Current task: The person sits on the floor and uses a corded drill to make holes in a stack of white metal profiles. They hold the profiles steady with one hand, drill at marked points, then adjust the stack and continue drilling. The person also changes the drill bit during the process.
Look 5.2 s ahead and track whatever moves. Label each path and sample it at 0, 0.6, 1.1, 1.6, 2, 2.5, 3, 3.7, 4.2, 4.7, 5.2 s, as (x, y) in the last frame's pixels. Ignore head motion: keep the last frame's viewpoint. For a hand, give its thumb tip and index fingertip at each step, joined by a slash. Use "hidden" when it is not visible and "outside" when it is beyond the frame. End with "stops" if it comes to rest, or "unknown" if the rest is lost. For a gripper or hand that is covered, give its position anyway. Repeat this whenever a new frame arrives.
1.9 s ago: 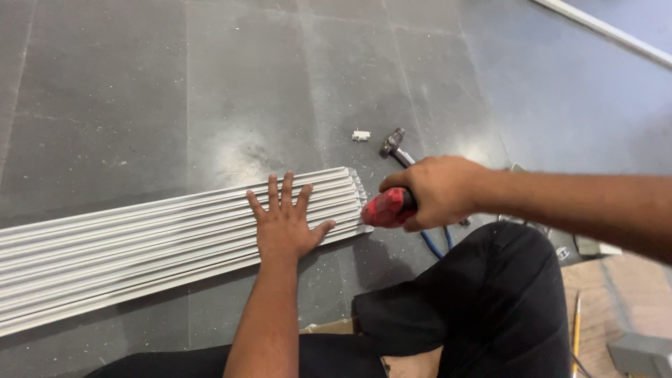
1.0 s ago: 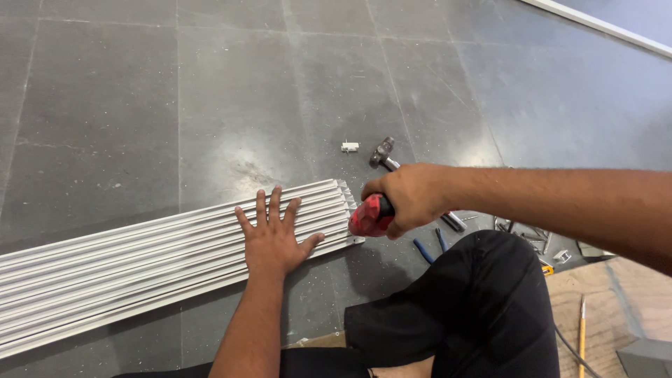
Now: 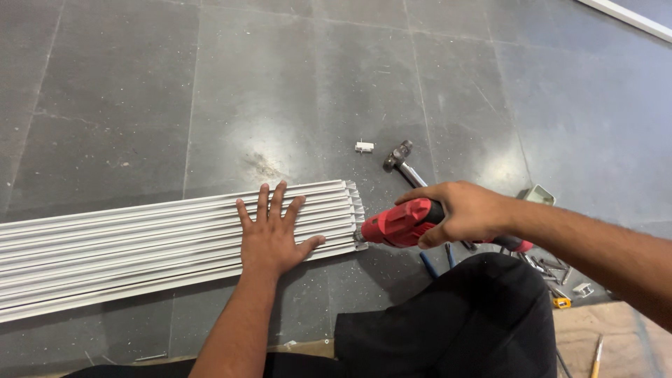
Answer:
red corded drill: (412, 223) (416, 222) (406, 228) (400, 223) (405, 222) (416, 217) (418, 222) (404, 215) (417, 216) (424, 218) (432, 216)
right hand: (423, 248)/(397, 200) (432, 242)/(409, 204) (419, 256)/(398, 204) (425, 248)/(397, 203) (425, 248)/(400, 205) (432, 240)/(412, 201) (435, 244)/(423, 213) (444, 237)/(405, 198) (448, 242)/(422, 203) (459, 245)/(442, 227) (469, 240)/(454, 227)

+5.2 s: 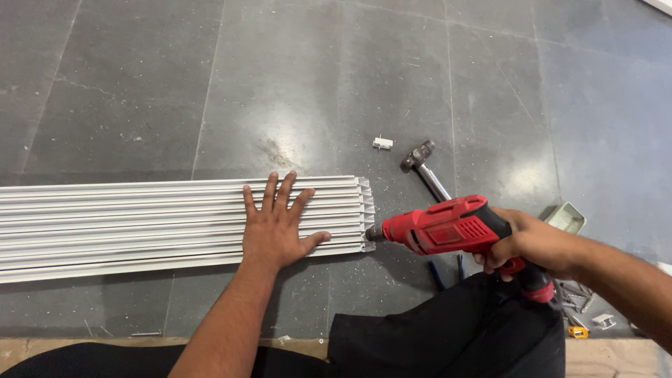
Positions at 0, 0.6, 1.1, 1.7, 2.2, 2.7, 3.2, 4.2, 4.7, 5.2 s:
red corded drill: (449, 227) (456, 228) (457, 227) (457, 228) (451, 227) (448, 229) (463, 224) (439, 210) (430, 215) (406, 219)
right hand: (487, 259)/(472, 241) (499, 258)/(477, 248) (498, 257)/(469, 243) (497, 258)/(471, 246) (491, 244)/(466, 248) (485, 240)/(463, 246) (492, 250)/(472, 226) (458, 232)/(451, 197) (441, 233)/(436, 204) (391, 232)/(404, 201)

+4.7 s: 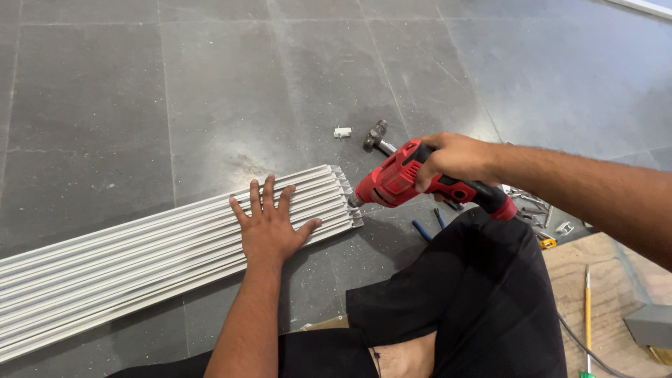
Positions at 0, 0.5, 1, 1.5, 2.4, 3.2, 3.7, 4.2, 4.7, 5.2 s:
red corded drill: (403, 175) (385, 183) (374, 185) (359, 189) (393, 172) (412, 176) (417, 176) (418, 176) (429, 161) (401, 168)
short drill bit: hidden hidden hidden hidden hidden hidden hidden (348, 208) (355, 192) hidden
left hand: (320, 221)/(289, 186) (318, 221)/(290, 185) (318, 220)/(291, 185) (318, 220)/(290, 185) (315, 223)/(284, 186) (317, 226)/(286, 190) (305, 219)/(287, 185) (305, 220)/(286, 186) (303, 217)/(285, 188) (311, 199)/(285, 190)
right hand: (417, 186)/(406, 166) (377, 196)/(379, 170) (375, 204)/(374, 175) (383, 212)/(360, 174) (396, 185)/(390, 170) (427, 185)/(408, 172) (433, 183)/(408, 168) (434, 167)/(423, 179) (449, 168)/(424, 151) (416, 185)/(394, 155)

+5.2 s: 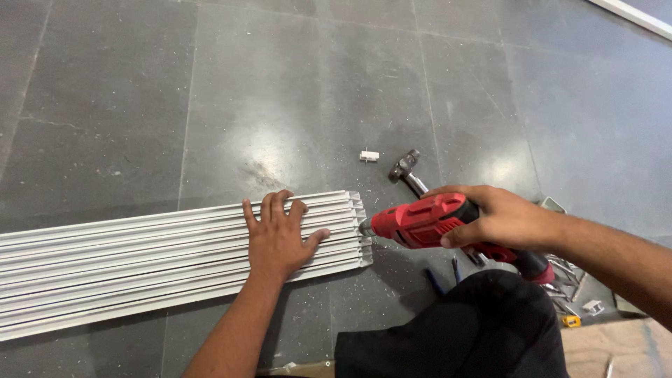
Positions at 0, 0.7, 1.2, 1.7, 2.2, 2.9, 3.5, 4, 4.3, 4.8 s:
red corded drill: (430, 220) (412, 217) (376, 204) (389, 223) (447, 290) (388, 365) (377, 369) (376, 364) (375, 373) (372, 363)
short drill bit: hidden hidden hidden hidden hidden (330, 275) (320, 272) (318, 269) (317, 278) (314, 269)
left hand: (326, 227)/(300, 211) (329, 233)/(302, 209) (327, 233)/(301, 208) (329, 232)/(304, 205) (326, 222)/(304, 199) (374, 298)/(366, 318) (360, 294)/(352, 313) (356, 289)/(350, 309) (357, 293)/(352, 304) (354, 288)/(347, 308)
right hand: (444, 246)/(424, 202) (420, 241)/(412, 205) (371, 224)/(372, 194) (387, 242)/(388, 207) (446, 312)/(456, 273) (415, 360)/(417, 342) (406, 365)/(411, 340) (402, 366)/(408, 334) (399, 373)/(408, 340) (399, 375)/(406, 335)

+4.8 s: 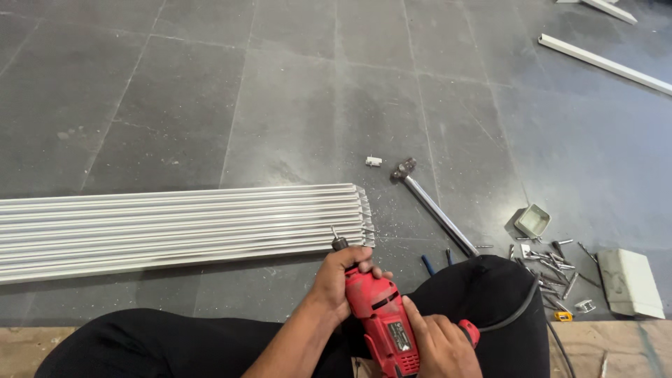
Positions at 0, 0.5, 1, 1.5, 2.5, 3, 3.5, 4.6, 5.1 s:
red corded drill: (382, 318) (381, 319) (372, 314) (375, 293) (459, 231) (460, 242) (453, 249) (533, 267) (529, 268)
left hand: (366, 250)/(361, 265) (364, 248)/(359, 264) (357, 243)/(355, 256) (367, 226)/(362, 237) (480, 208)/(469, 214) (479, 217)/(468, 223) (472, 223)/(463, 227) (554, 252)/(536, 260) (550, 255)/(534, 261)
right hand: (409, 341)/(413, 298) (409, 339)/(410, 295) (401, 344)/(396, 291) (458, 240)/(470, 213) (530, 222)/(526, 218) (545, 225)/(544, 208) (508, 245)/(506, 242) (598, 277)/(602, 267) (585, 275)/(594, 262)

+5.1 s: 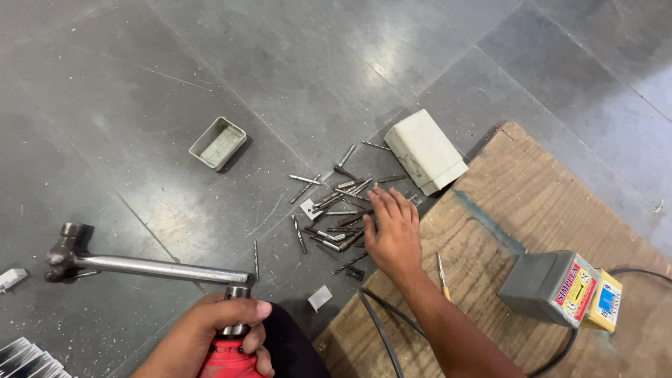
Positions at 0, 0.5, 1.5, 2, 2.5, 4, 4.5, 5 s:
red corded drill: (230, 359) (226, 362) outside outside outside outside outside outside
long steel drill bit: (379, 197) (376, 192) (258, 245) outside outside outside outside outside
left hand: (262, 302)/(253, 315) (261, 302)/(249, 318) outside outside outside outside outside outside
right hand: (368, 218)/(371, 195) (378, 212)/(377, 197) (226, 297)/(223, 250) outside outside outside outside outside

